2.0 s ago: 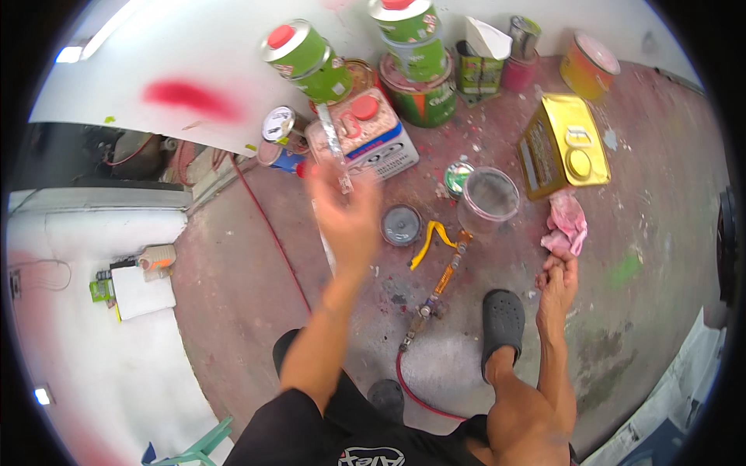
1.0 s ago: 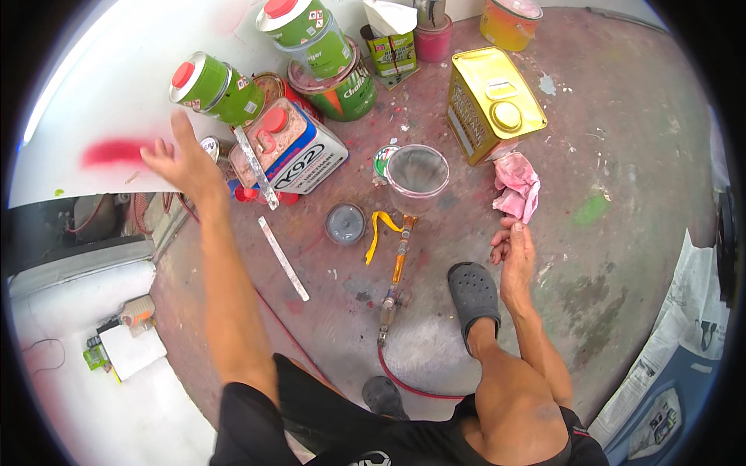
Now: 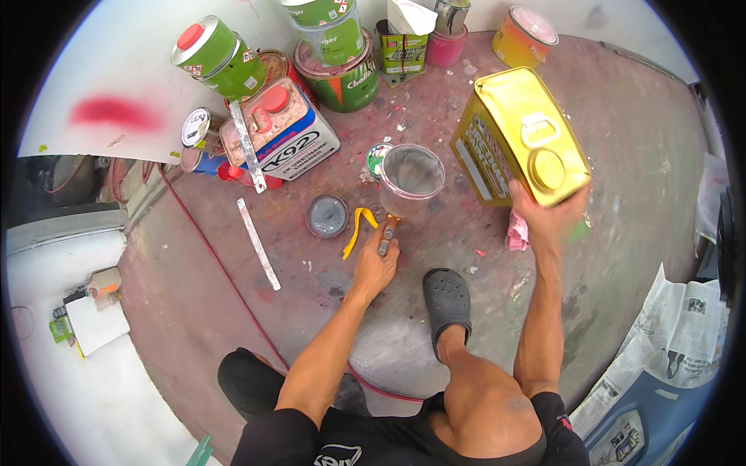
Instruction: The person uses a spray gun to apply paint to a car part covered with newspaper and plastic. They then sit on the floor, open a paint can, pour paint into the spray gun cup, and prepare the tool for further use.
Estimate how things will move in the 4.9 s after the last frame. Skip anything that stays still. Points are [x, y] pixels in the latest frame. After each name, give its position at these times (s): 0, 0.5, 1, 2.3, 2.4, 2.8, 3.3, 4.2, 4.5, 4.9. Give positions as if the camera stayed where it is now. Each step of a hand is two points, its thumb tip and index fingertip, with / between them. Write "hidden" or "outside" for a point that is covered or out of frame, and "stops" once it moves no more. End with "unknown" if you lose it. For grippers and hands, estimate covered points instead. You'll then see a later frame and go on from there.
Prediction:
orange spray gun with clear cup: [396, 210] [414, 228] [434, 236] [361, 229] [369, 241] [325, 252] [302, 279] [235, 284] [217, 275] [314, 247]
gold rectangular thinner tin: [520, 140] [555, 220] [561, 238] [481, 116] [483, 116] [480, 127] stops
small round cup with grey paint: [328, 216] [328, 216] [328, 216] [328, 216] [328, 216] [328, 216] [328, 216] [328, 216] [335, 216] [411, 233]
left hand: [395, 242]/[384, 224] [394, 273]/[381, 236] [407, 281]/[398, 244] [355, 273]/[343, 249] [362, 280]/[349, 254] [331, 289]/[316, 264] [312, 304]/[296, 284] [264, 312]/[254, 297] [232, 303]/[218, 280] [292, 286]/[285, 257]
right hand: [512, 182]/[564, 157] [550, 269]/[622, 216] [554, 286]/[601, 243] [466, 149]/[525, 131] [476, 158]/[533, 142] [438, 273]/[441, 275] [434, 278]/[441, 285] [346, 250]/[352, 197] [341, 243]/[343, 186] [403, 260]/[427, 198]

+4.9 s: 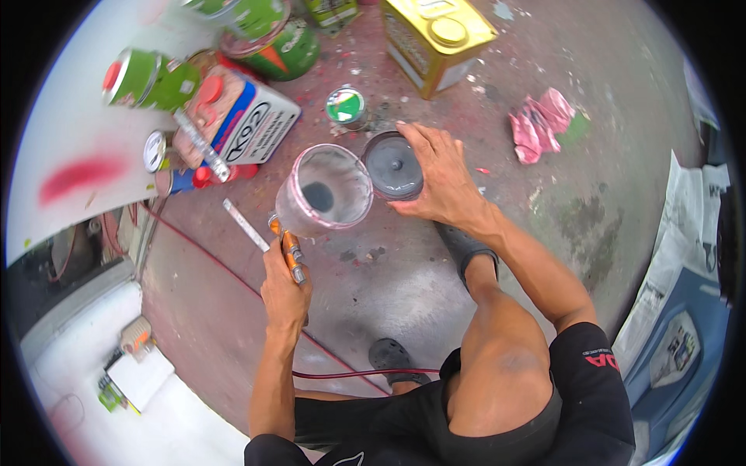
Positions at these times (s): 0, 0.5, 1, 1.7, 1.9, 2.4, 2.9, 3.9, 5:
orange spray gun with clear cup: [298, 216] [330, 185] [331, 180] [326, 194] [331, 211] [291, 270] [346, 242] [467, 94] [462, 83]
small round cup with grey paint: [394, 165] [428, 145] [417, 153] [419, 148] [417, 153] [425, 151] [486, 160] [551, 209] [564, 210]
left hand: [296, 265]/[280, 238] [312, 239]/[293, 211] [296, 232]/[279, 205] [307, 241]/[294, 213] [315, 247]/[305, 222] [294, 291]/[297, 282] [343, 265]/[346, 254] [505, 134]/[490, 148] [506, 124]/[487, 139]
right hand: [398, 200]/[399, 125] [419, 177]/[431, 112] [407, 183]/[416, 124] [411, 181]/[427, 120] [410, 186]/[427, 126] [418, 181]/[439, 127] [469, 185]/[504, 143] [523, 220]/[567, 210] [534, 214]/[578, 210]

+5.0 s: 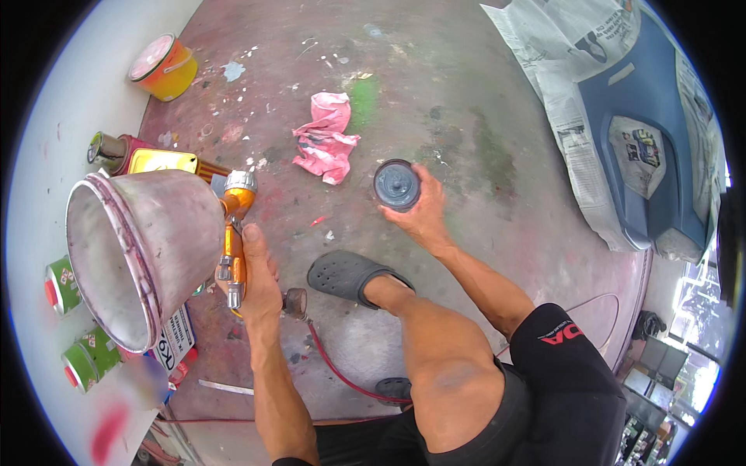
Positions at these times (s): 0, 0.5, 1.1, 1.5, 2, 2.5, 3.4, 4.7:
orange spray gun with clear cup: [198, 239] [217, 243] [256, 264] [261, 271] [262, 268] [271, 277] [248, 386] [236, 341]
small round cup with grey paint: [397, 185] [465, 163] [514, 147] [517, 156] [510, 157] [480, 152] [278, 211] [253, 236]
left hand: [249, 225]/[256, 242] [261, 242]/[259, 233] [290, 277]/[283, 267] [291, 282]/[282, 270] [289, 281]/[284, 272] [292, 292]/[283, 284] [269, 386]/[267, 381] [265, 365]/[250, 366]
right hand: [382, 209]/[416, 165] [454, 176]/[488, 146] [522, 160]/[509, 129] [524, 176]/[513, 136] [513, 177]/[512, 134] [478, 168]/[494, 128] [283, 234]/[278, 184] [262, 248]/[243, 209]

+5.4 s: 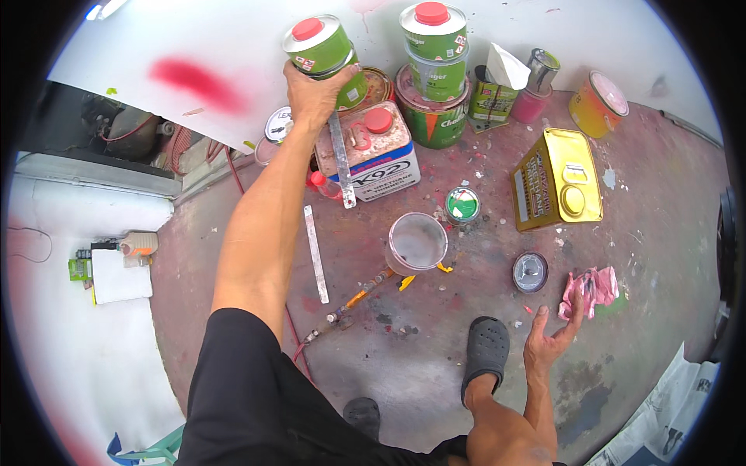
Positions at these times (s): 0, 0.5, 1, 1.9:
green can with red cap: [317, 47] [289, 42] [328, 283] [496, 238]
green paint can with silver lid: [343, 87] [333, 77] [425, 276] [467, 303]
left hand: [358, 69]/[303, 60] [331, 65]/[286, 50] [373, 348]/[353, 282] [473, 330]/[446, 279]
right hand: [548, 309]/[581, 293] [548, 315]/[585, 297] [499, 402]/[599, 313] [483, 251]/[511, 222]

